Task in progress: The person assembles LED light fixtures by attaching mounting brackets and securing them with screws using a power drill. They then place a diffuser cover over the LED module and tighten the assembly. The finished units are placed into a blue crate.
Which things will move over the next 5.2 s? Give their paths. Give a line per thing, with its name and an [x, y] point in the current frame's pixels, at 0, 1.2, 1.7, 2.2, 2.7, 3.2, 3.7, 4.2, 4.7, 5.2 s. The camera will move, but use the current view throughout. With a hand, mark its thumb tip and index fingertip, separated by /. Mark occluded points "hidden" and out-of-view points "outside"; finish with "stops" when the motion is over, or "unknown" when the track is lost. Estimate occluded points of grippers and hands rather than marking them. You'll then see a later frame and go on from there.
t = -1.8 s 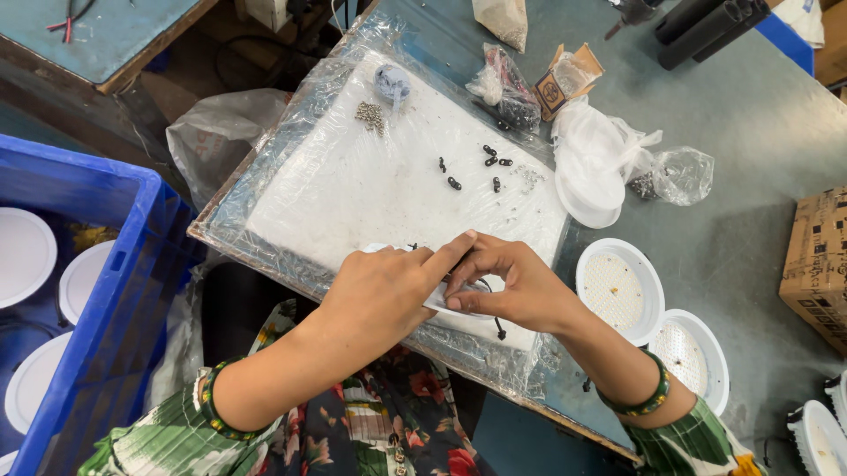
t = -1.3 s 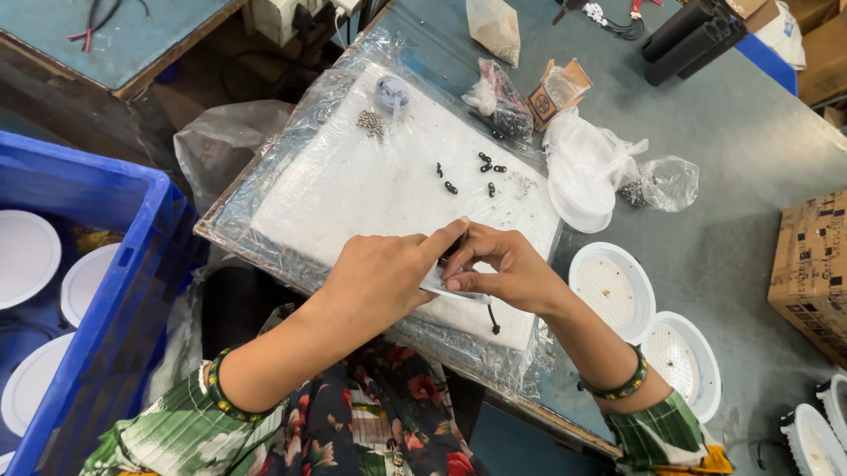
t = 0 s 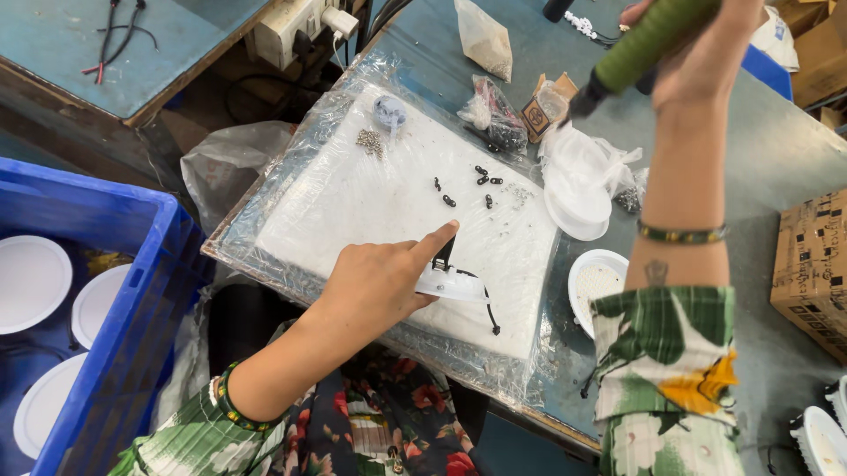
round white LED light fixture with black cable: [434, 280] [435, 281] [435, 280] [438, 281] [445, 284] [449, 284] stops
green electric screwdriver: hidden [690, 215] [681, 219] [672, 229] [657, 245] [655, 252] [663, 266] [662, 274] [658, 273] [664, 287]
left hand: [433, 299]/[449, 221] [436, 300]/[455, 224] [437, 298]/[454, 223] [438, 298]/[458, 223] [433, 284]/[465, 221] [436, 282]/[471, 222] [441, 286]/[480, 225] stops

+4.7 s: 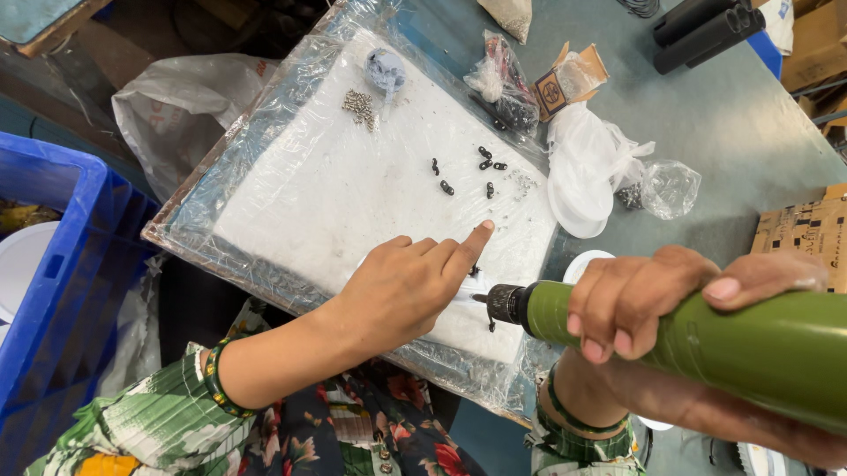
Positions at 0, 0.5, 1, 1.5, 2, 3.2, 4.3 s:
round white LED light fixture with black cable: [445, 287] [444, 285] [445, 286] [444, 289] [444, 291] [396, 259] [425, 267]
green electric screwdriver: [699, 338] [699, 349] [702, 350] [704, 361] [704, 365] outside outside
left hand: [430, 282]/[480, 219] [432, 284]/[481, 219] [434, 283]/[485, 222] [436, 285]/[488, 224] [439, 287]/[487, 229] [362, 284]/[345, 247] [438, 280]/[454, 235]
right hand: outside/[707, 310] outside/[702, 311] outside/[696, 319] outside/[684, 323] outside/[691, 322] [465, 266]/[472, 239] [449, 273]/[461, 250]

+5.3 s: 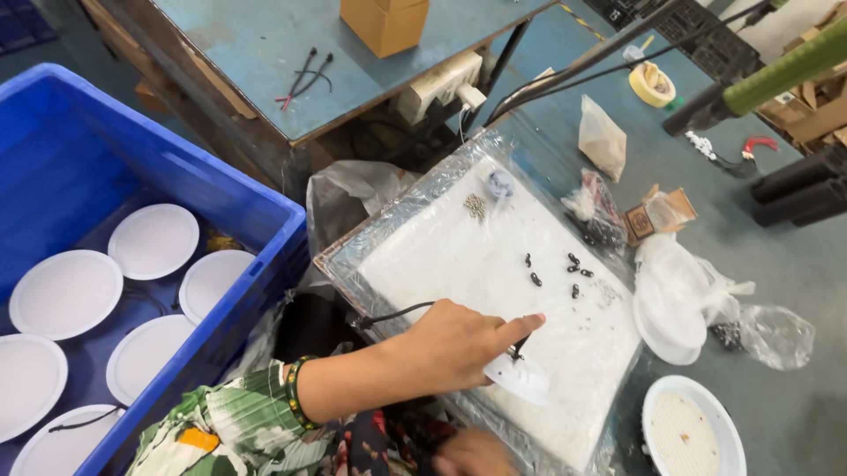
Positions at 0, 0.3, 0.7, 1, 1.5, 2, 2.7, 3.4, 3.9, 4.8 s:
round white LED light fixture with black cable: [496, 366] [505, 372] [499, 371] [499, 366] [466, 363] [472, 360] [501, 370] [506, 370] [511, 368] [510, 351]
left hand: [495, 378]/[540, 313] [497, 387]/[545, 321] [488, 391]/[538, 321] [483, 383]/[535, 322] [438, 389]/[508, 319] [452, 386]/[515, 321] [490, 380]/[549, 328] [506, 379]/[555, 323] [510, 368]/[557, 317] [505, 377]/[550, 301]
right hand: [430, 448]/[443, 446] [392, 391]/[401, 395] [395, 370]/[400, 370] [393, 379]/[393, 376] [513, 421]/[506, 425] [561, 336]/[563, 330] [531, 406]/[534, 397] [528, 397]/[532, 391] [531, 385]/[536, 378] outside

